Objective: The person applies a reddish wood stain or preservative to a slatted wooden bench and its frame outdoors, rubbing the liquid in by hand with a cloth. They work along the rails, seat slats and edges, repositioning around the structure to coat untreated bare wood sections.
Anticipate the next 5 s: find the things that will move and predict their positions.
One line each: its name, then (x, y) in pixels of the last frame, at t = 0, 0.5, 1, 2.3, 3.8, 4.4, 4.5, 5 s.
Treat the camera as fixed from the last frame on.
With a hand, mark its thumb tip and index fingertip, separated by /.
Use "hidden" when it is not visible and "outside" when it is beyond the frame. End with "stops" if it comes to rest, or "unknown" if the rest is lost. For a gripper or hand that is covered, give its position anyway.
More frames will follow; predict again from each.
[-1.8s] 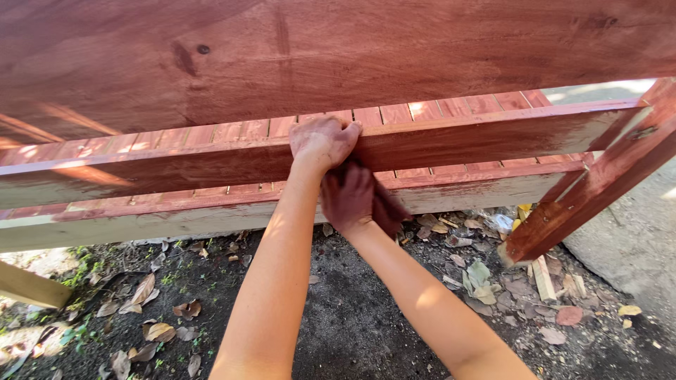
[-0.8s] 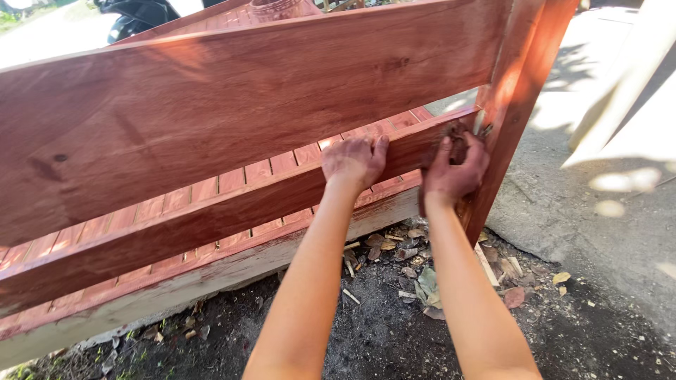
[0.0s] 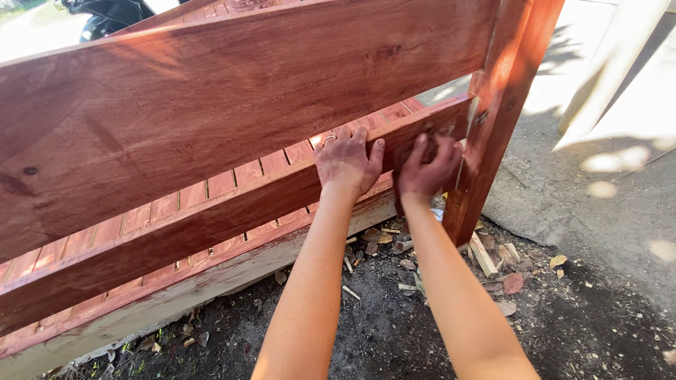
reddish-brown stained cloth: (417, 158) (417, 179) (419, 194) (487, 138) (471, 137) (479, 147) (477, 133) (475, 110)
left hand: (382, 142)/(361, 131) (384, 143)/(363, 124) (383, 147)/(363, 129) (398, 119)/(381, 132) (396, 129)/(380, 137) (393, 124)/(375, 131) stops
right hand: (427, 133)/(437, 140) (446, 132)/(453, 140) (453, 135)/(460, 140) (498, 108)/(518, 102) (489, 114)/(510, 92) (506, 106)/(517, 101) (504, 93)/(510, 90) (463, 119)/(496, 91)

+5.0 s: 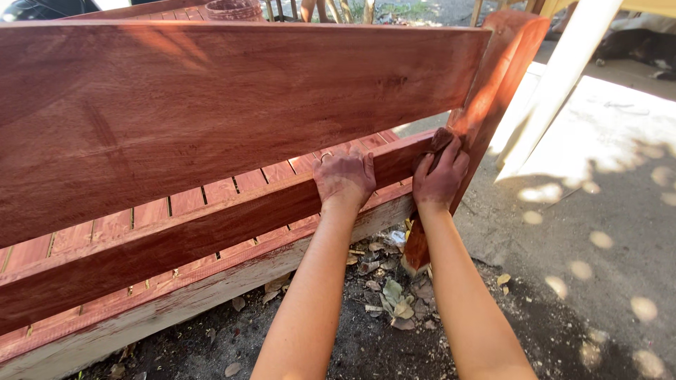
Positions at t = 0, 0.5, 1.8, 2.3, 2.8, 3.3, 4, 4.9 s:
reddish-brown stained cloth: (438, 148) (425, 210) (440, 155) (424, 208) (441, 151) (443, 139) (441, 147) (425, 168)
right hand: (428, 155)/(456, 134) (427, 173)/(440, 157) (450, 151)/(459, 122) (428, 175)/(449, 143) (455, 128)/(466, 113) (438, 153)/(463, 118) (430, 174)/(454, 140) (431, 146)/(450, 136)

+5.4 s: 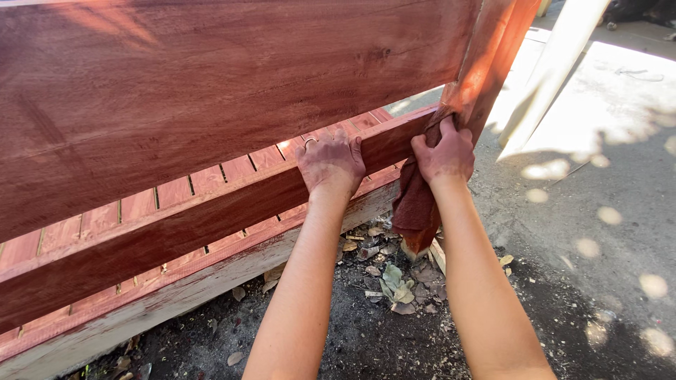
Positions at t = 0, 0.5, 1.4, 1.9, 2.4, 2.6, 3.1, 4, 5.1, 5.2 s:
reddish-brown stained cloth: (418, 185) (409, 196) (378, 148) (208, 243) (309, 216) (378, 208) (350, 219) (267, 244) (240, 257) (305, 224)
left hand: (357, 140)/(337, 139) (357, 139)/(338, 140) (311, 165)/(319, 154) (168, 284)/(174, 273) (284, 249)/(284, 235) (310, 245)/(314, 235) (280, 274)/(280, 265) (258, 292)/(257, 254) (129, 321)/(114, 313) (144, 313)/(129, 305)
right hand: (417, 138)/(442, 118) (410, 159)/(443, 133) (364, 155)/(387, 133) (221, 259)/(198, 257) (308, 227)/(293, 208) (375, 190)/(370, 166) (347, 196)/(341, 178) (236, 292)/(258, 231) (248, 272)/(239, 254) (293, 232)/(295, 219)

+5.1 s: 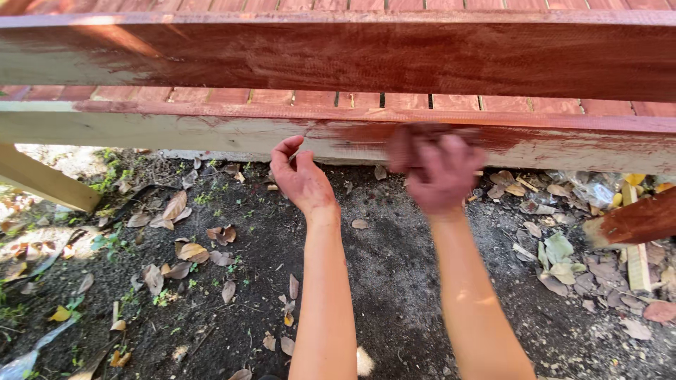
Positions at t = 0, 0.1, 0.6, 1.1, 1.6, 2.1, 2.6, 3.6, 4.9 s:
reddish-brown stained cloth: (420, 148) (510, 148) (416, 124) (428, 141) (574, 161) (341, 160) (584, 176) (543, 187) (410, 140)
left hand: (308, 154)/(299, 140) (320, 154)/(312, 140) (300, 155)/(298, 142) (309, 145)/(304, 133) (344, 151)/(341, 138) (318, 154)/(314, 141) (362, 147)/(359, 133) (374, 139)/(371, 126) (367, 147)/(373, 117)
right hand: (418, 168)/(423, 145) (488, 150)/(500, 137) (387, 133)/(423, 122) (418, 157)/(422, 137) (566, 153)/(607, 176) (323, 158)/(355, 145) (617, 155)/(655, 168) (565, 163)/(588, 162) (388, 140)/(397, 138)

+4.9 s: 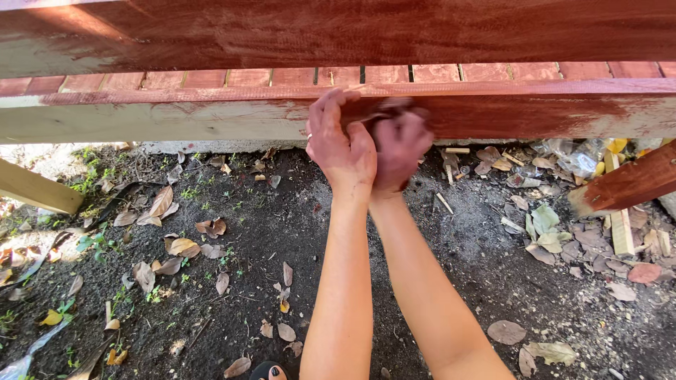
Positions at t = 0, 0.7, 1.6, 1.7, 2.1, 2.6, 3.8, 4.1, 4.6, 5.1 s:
reddish-brown stained cloth: (393, 118) (606, 135) (616, 144) (630, 146) (529, 125) (600, 160) (478, 171) (501, 176) (517, 163) (619, 161)
left hand: (349, 126)/(352, 95) (450, 132)/(464, 103) (504, 136)/(516, 90) (506, 139)/(513, 95) (475, 122)/(488, 95) (487, 135)/(501, 103) (485, 139)/(498, 110) (486, 139)/(495, 113) (490, 138)/(495, 112) (491, 132)/(492, 104)
right hand: (371, 120)/(379, 117) (653, 107)/outside outside outside (530, 114)/(563, 123) (643, 148)/(640, 150) (495, 149)/(497, 146) (557, 157)/(566, 161) (506, 148)/(522, 152) outside

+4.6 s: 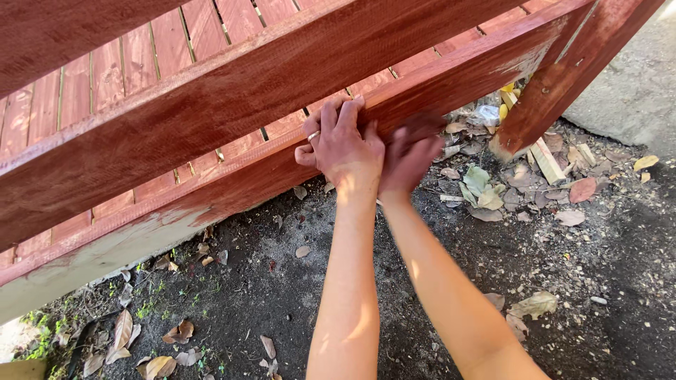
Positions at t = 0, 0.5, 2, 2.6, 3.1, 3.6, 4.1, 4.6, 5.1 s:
reddish-brown stained cloth: (414, 135) (498, 93) (483, 104) (472, 114) (467, 127) (466, 130) (467, 111) (319, 169) (366, 123)
left hand: (371, 130)/(360, 106) (364, 126)/(351, 101) (463, 99)/(445, 56) (459, 112)/(447, 54) (458, 112)/(446, 53) (461, 113)/(447, 53) (474, 78)/(465, 38) (285, 191)/(284, 152) (175, 236)/(133, 208)
right hand: (398, 127)/(415, 123) (530, 44)/(542, 45) (479, 95)/(486, 92) (478, 98)/(489, 96) (487, 98)/(499, 92) (504, 92)/(513, 90) (468, 94)/(469, 97) (306, 161)/(326, 153) (397, 86)/(438, 79)

